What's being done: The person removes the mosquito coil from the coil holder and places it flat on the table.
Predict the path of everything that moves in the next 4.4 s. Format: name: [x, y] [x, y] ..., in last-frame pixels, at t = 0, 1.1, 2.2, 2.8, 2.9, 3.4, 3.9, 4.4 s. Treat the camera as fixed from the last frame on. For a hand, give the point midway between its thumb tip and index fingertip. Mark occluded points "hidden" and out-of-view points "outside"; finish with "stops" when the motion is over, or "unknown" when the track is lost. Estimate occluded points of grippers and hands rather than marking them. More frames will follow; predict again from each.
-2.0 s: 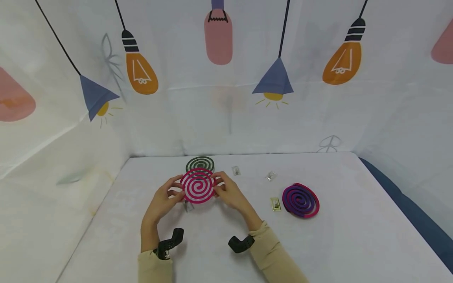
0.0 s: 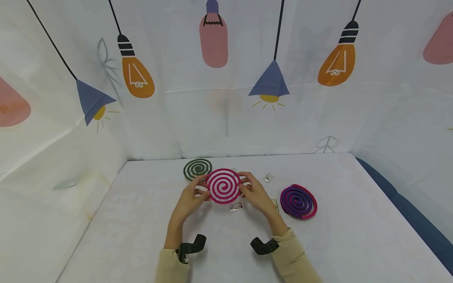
pink mosquito coil: [224, 186] [239, 189] [254, 187] [261, 186] [262, 185] [271, 186] [277, 187] [284, 188]
left hand: [209, 186] [226, 188] [239, 186] [247, 186] [248, 185] [257, 185] [262, 186] [269, 187]
right hand: [239, 181] [255, 180] [269, 178] [278, 177] [280, 177] [288, 177] [294, 178] [301, 179]

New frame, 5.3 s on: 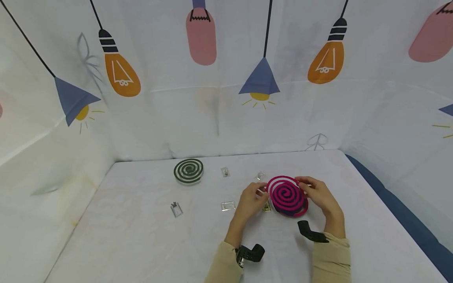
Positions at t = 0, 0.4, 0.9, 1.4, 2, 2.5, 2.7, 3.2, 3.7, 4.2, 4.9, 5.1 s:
left hand: [269, 191] [271, 193] [274, 196] [274, 197] [275, 198] [275, 197] [274, 197] [270, 192] [259, 184] [235, 178] [205, 175] [200, 174]
right hand: [301, 182] [301, 184] [302, 186] [303, 188] [303, 188] [302, 186] [303, 186] [300, 178] [284, 175] [263, 176] [240, 176] [233, 175]

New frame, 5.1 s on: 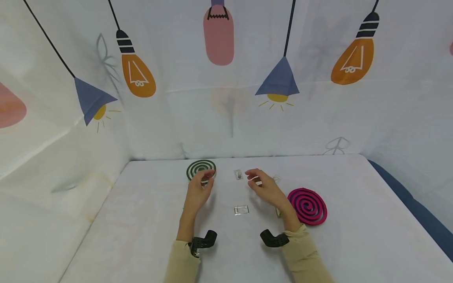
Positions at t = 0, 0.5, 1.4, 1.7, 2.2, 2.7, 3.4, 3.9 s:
left hand: [213, 177] [198, 175] [192, 177] [191, 178] [189, 178] [182, 176] [185, 176] [187, 177]
right hand: [248, 179] [234, 180] [226, 181] [223, 180] [220, 179] [220, 172] [217, 169] [212, 170]

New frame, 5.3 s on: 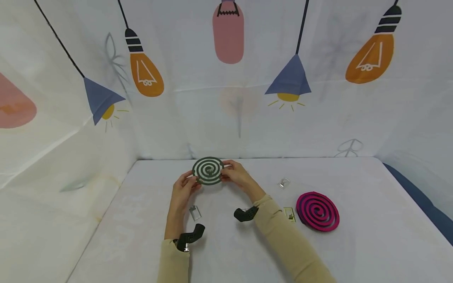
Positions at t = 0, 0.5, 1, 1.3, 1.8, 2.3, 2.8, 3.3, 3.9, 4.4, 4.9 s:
green mosquito coil: [208, 171] [210, 172] [212, 173] [213, 174] [215, 174] [219, 176] [228, 178] [234, 180] [240, 181] [245, 182] [252, 184]
left hand: [194, 176] [196, 175] [199, 176] [200, 176] [201, 176] [205, 178] [214, 179] [220, 181] [225, 181] [230, 183] [237, 185]
right hand: [221, 169] [222, 170] [224, 171] [225, 171] [227, 172] [232, 174] [241, 177] [247, 179] [253, 180] [259, 180] [267, 182]

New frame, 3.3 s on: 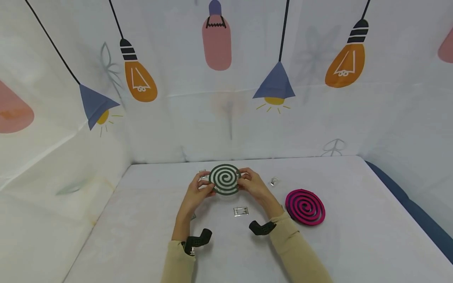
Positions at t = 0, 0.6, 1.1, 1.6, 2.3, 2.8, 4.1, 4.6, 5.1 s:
green mosquito coil: [225, 179] [230, 180] [236, 181] [243, 182] [252, 185] [259, 187] [277, 187] [284, 188] [294, 191]
left hand: [212, 180] [217, 181] [222, 183] [228, 184] [238, 186] [243, 187] [262, 189] [268, 191] [277, 195]
right hand: [237, 178] [244, 179] [249, 179] [256, 181] [266, 183] [272, 183] [293, 181] [300, 180] [310, 181]

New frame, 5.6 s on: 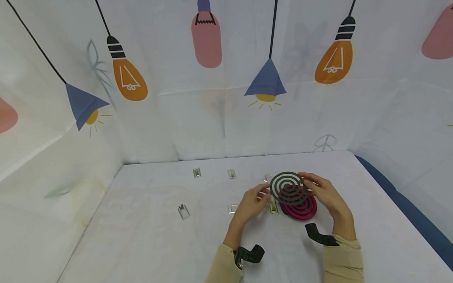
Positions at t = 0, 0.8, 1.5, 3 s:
green mosquito coil: [290, 189] [293, 190] [294, 195] [298, 200]
left hand: [273, 192] [276, 194] [278, 196] [283, 202]
right hand: [305, 178] [309, 179] [311, 185] [315, 192]

